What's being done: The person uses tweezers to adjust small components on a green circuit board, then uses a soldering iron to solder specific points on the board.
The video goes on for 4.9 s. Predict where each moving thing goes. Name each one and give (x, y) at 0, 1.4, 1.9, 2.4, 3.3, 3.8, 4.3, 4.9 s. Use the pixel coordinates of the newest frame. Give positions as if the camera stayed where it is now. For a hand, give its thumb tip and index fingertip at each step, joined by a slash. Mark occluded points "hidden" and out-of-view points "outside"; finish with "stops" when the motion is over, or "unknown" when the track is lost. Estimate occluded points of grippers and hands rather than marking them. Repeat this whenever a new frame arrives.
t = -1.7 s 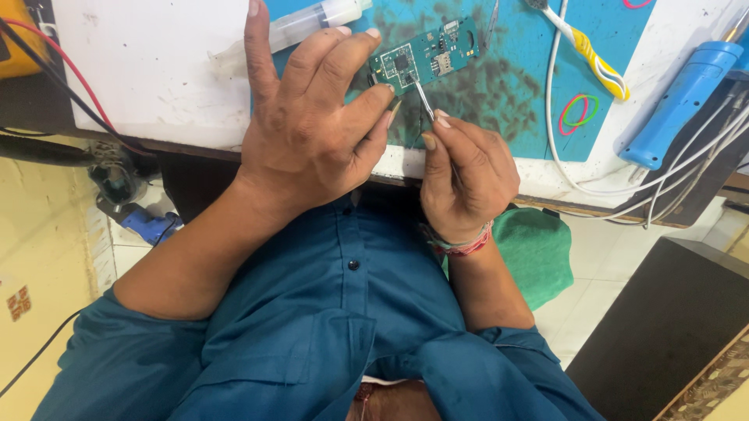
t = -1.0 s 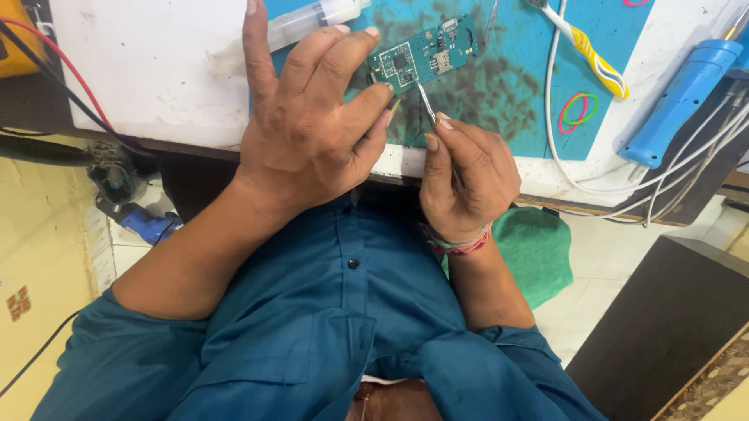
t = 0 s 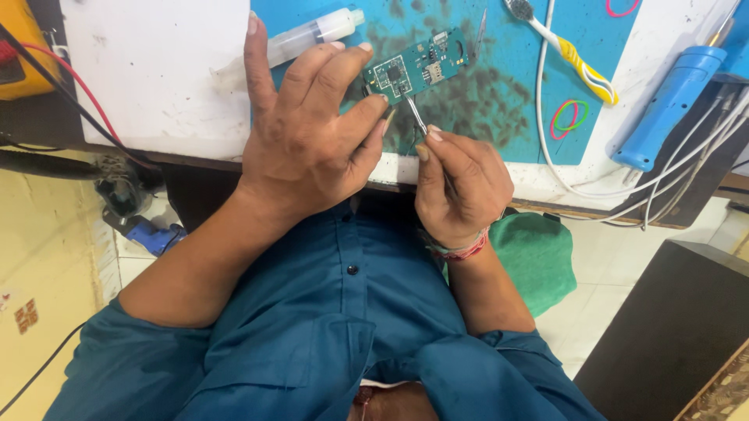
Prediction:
metal tweezers: (432, 144) (433, 152) (424, 150) (423, 146) (425, 145) (433, 148) (457, 127) (439, 137)
flux syringe with white and green label: (291, 43) (291, 43) (291, 43) (291, 43) (278, 16) (275, 7) outside outside
right hand: (426, 141)/(435, 133) (424, 147)/(431, 132) (413, 142)/(415, 132) (412, 140)/(415, 127) (415, 140)/(418, 124) (421, 139)/(430, 126) (436, 116)/(455, 98) (424, 125)/(431, 112)

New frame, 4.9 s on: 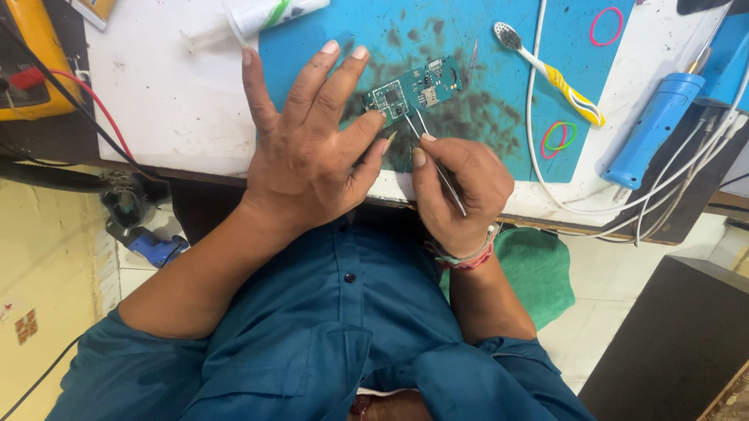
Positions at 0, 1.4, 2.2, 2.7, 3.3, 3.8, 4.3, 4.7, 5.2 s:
metal tweezers: (435, 163) (432, 169) (431, 170) (430, 169) (428, 173) (432, 170) (431, 171) (426, 174) (422, 172)
right hand: (422, 151)/(428, 140) (419, 155)/(424, 144) (416, 156)/(422, 146) (417, 156)/(423, 144) (416, 160)/(420, 148) (417, 159)/(421, 147) (416, 159)/(422, 147) (415, 160)/(419, 149) (410, 161)/(414, 148)

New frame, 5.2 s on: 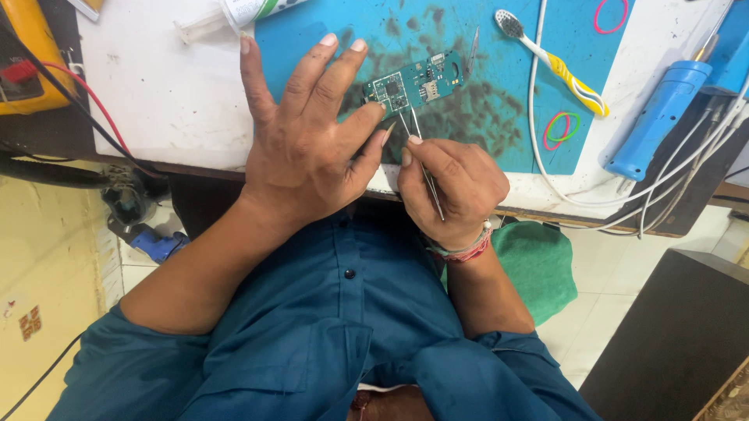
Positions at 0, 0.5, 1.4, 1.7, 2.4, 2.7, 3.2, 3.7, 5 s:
left hand: (381, 135)/(369, 117) (377, 137)/(369, 116) (381, 135)/(368, 116) (381, 135)/(368, 116) (380, 133)/(367, 117) (381, 132)/(368, 115) (383, 132)/(368, 116) (386, 133)/(374, 108) (386, 131)/(381, 103)

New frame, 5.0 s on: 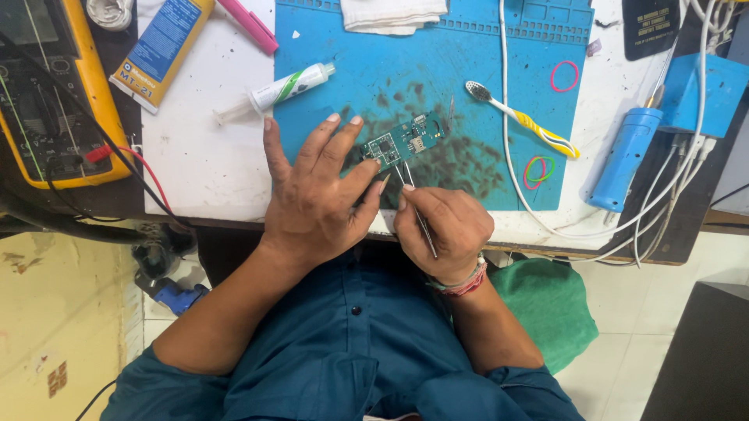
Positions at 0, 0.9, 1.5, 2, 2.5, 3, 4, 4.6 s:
green circuit board: (400, 143) (401, 143) (401, 144) (401, 145) (401, 144) (396, 144) (381, 144) (382, 143)
left hand: (380, 187)/(373, 165) (380, 186)/(373, 165) (380, 188)/(373, 167) (381, 189)/(372, 166) (380, 189)/(372, 166) (383, 200)/(367, 176) (386, 195)/(377, 180) (388, 195)/(377, 180)

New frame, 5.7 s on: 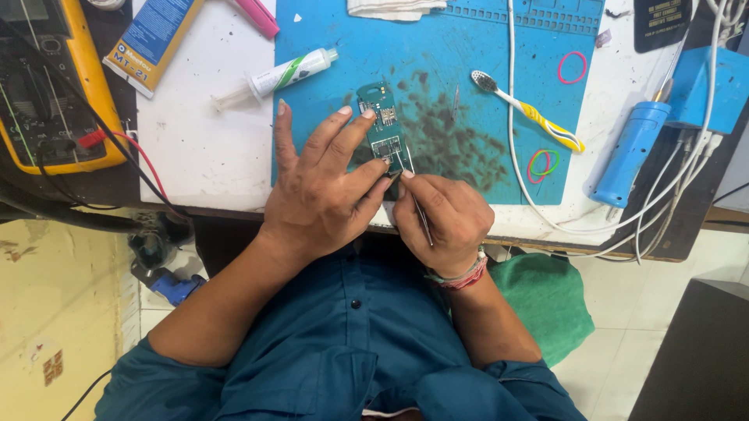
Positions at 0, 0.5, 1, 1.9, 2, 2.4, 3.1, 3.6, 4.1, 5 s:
green circuit board: (384, 130) (385, 133) (375, 149) (373, 150) (372, 149) (373, 150) (372, 149) (372, 149) (373, 149) hidden
metal tweezers: (417, 198) (432, 195) (424, 193) (413, 190) (413, 187) (416, 192) (415, 190) (414, 189) (414, 187) (521, 81)
left hand: (389, 183)/(378, 168) (366, 170)/(394, 119) (384, 170)/(363, 140) (381, 174)/(368, 141) (382, 175)/(367, 142) (381, 175)/(368, 140) (381, 173)/(368, 141) (383, 173)/(369, 139) (381, 174)/(369, 139) (389, 191)/(378, 122)
right hand: (407, 191)/(408, 175) (423, 183)/(428, 173) (414, 183)/(420, 169) (401, 183)/(405, 167) stops

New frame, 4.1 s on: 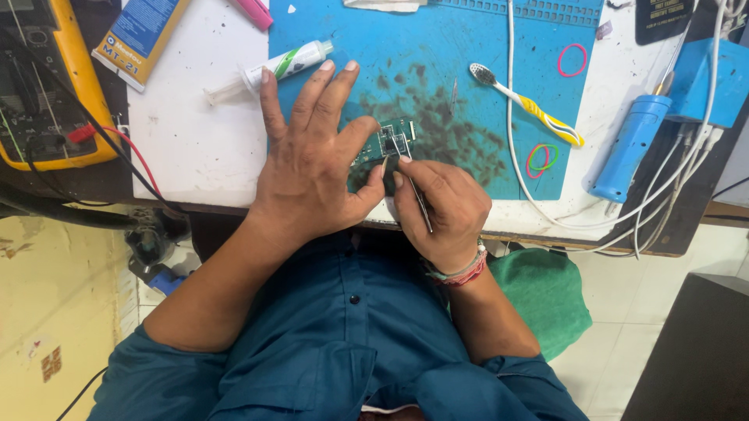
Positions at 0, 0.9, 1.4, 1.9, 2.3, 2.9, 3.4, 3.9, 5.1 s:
metal tweezers: (413, 182) (524, 73) stops
black-handled soldering iron: hidden hidden hidden (553, 111) (468, 198) (453, 216) (452, 213) stops
left hand: (380, 169)/(366, 134) (387, 187)/(376, 115) (375, 185)/(373, 126) (375, 169)/(361, 129) (374, 167)/(363, 132) (380, 171)/(363, 140) stops

